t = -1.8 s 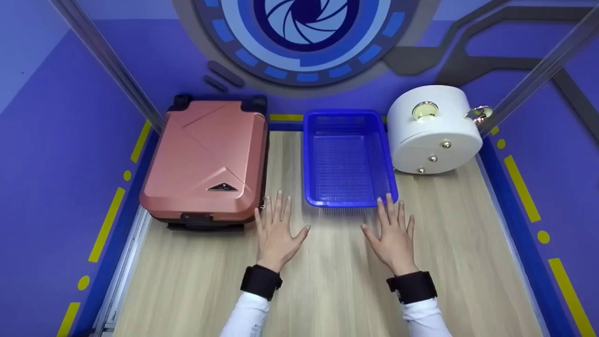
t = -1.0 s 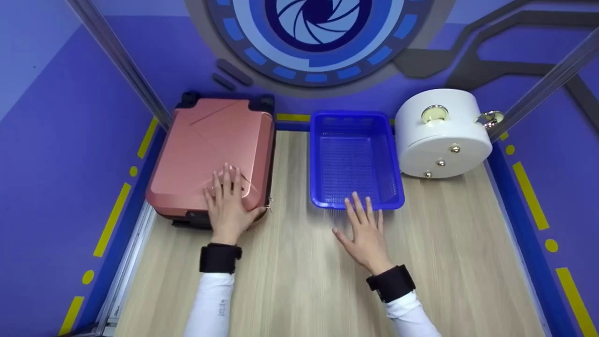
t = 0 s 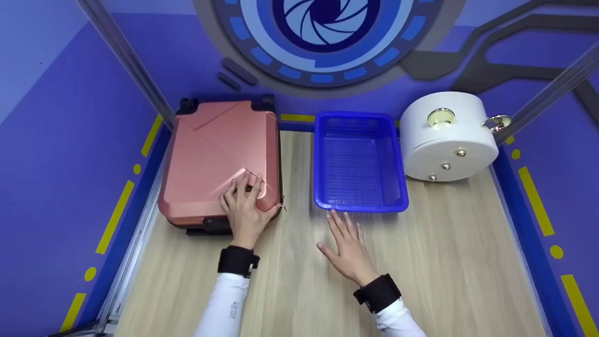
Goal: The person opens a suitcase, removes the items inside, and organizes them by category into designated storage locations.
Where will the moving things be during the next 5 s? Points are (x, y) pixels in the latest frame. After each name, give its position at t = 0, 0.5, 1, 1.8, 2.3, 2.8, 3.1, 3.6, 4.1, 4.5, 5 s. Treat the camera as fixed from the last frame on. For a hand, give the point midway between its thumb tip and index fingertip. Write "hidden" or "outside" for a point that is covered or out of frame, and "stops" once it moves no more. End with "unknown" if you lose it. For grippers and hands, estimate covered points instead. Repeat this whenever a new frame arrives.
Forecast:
rose-pink hard-shell suitcase: (223, 162) (229, 170) (240, 177) stops
left hand: (275, 195) (288, 197) (302, 205) (286, 211) (286, 212) unknown
right hand: (327, 233) (321, 234) (317, 224) (314, 222) (317, 227) (315, 232) (316, 234) (314, 236) (307, 237) stops

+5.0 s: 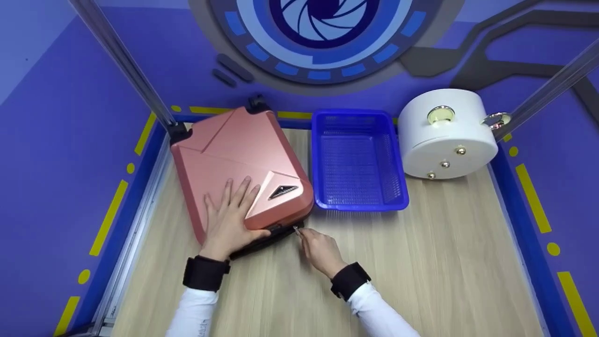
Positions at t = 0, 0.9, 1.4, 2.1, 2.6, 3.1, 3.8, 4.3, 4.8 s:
rose-pink hard-shell suitcase: (241, 175) (236, 179) (236, 179) (236, 173) (236, 172) (235, 171) (236, 166) stops
left hand: (268, 211) (272, 211) (275, 206) (281, 190) (278, 193) (263, 219) (272, 207) (283, 196) (289, 191)

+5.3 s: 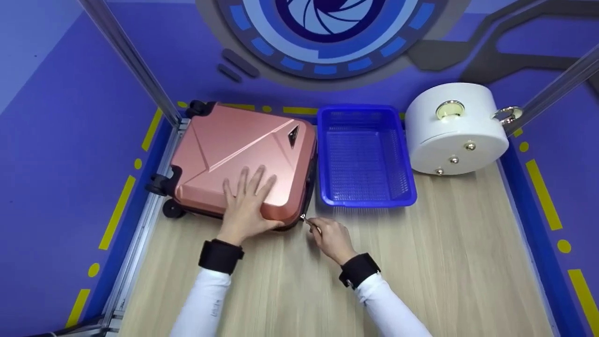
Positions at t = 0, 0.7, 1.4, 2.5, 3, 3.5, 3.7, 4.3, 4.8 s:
left hand: (283, 204) (283, 203) (292, 200) (298, 195) (289, 206) (284, 229) (290, 230) (289, 229) (279, 233)
right hand: (313, 227) (312, 229) (319, 231) (298, 238) (305, 229) (302, 199) (297, 200) stops

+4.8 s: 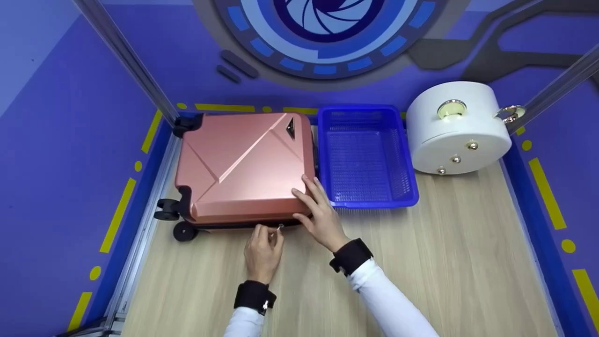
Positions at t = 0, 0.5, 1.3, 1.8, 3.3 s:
left hand: (280, 235) (250, 238) (228, 241) (251, 239) (224, 246)
right hand: (297, 206) (297, 205) (300, 201) (309, 180) (286, 199)

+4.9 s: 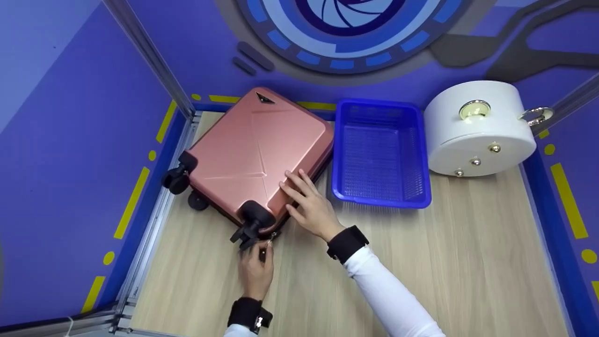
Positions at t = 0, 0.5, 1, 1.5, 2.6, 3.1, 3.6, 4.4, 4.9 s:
left hand: (274, 248) (250, 250) (238, 234) (242, 242) (264, 236) (291, 230) (284, 230) (269, 231) (237, 232)
right hand: (288, 197) (290, 198) (284, 200) (255, 221) (283, 218) (310, 207) stops

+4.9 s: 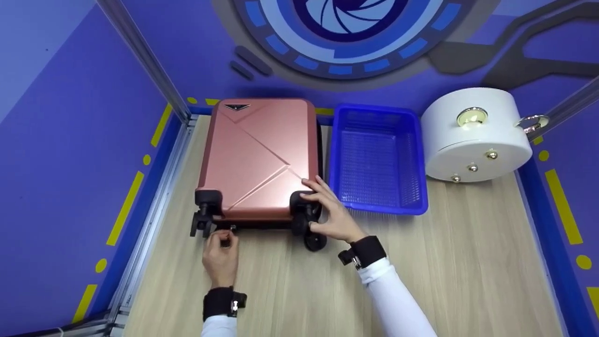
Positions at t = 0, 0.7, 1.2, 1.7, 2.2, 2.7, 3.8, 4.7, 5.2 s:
rose-pink hard-shell suitcase: (260, 160) (261, 159) (260, 159) (260, 160) (261, 159) (261, 159) (261, 159) (261, 158) (249, 153)
left hand: (234, 238) (224, 236) (218, 233) (212, 234) (205, 223) (200, 201) (246, 198) (278, 215) (245, 207)
right hand: (309, 213) (295, 207) (299, 207) (299, 207) (299, 207) (300, 208) (303, 218) (302, 229) (307, 226)

